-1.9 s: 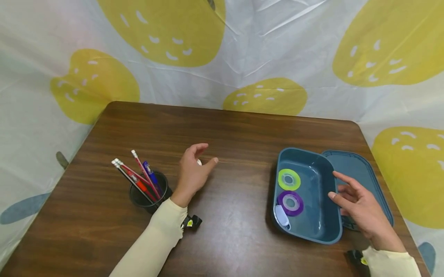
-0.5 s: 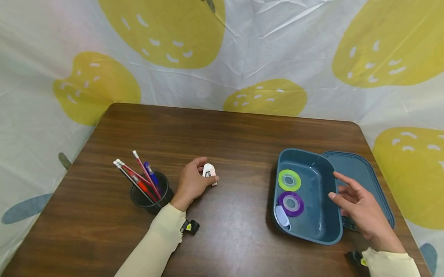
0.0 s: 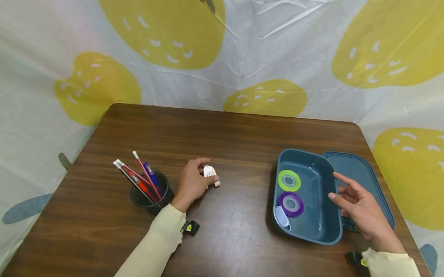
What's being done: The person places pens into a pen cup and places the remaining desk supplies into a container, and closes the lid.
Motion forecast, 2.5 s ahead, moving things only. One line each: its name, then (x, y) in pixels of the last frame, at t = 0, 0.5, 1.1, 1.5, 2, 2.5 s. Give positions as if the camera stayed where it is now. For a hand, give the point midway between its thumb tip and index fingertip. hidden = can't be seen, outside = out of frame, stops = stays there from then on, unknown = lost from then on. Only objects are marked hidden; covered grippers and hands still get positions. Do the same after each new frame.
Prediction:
small white and pink stapler: (211, 175) (216, 175) (226, 171) (235, 166) (251, 162) (273, 164)
left hand: (217, 168) (218, 167) (226, 164) (235, 160) (249, 157) (269, 158)

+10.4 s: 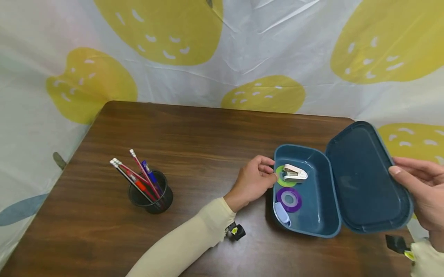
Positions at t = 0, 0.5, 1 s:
blue container lid: (368, 178) (348, 178) (329, 178)
left hand: (276, 169) (302, 165) (316, 156)
right hand: (385, 161) (350, 164) (320, 168)

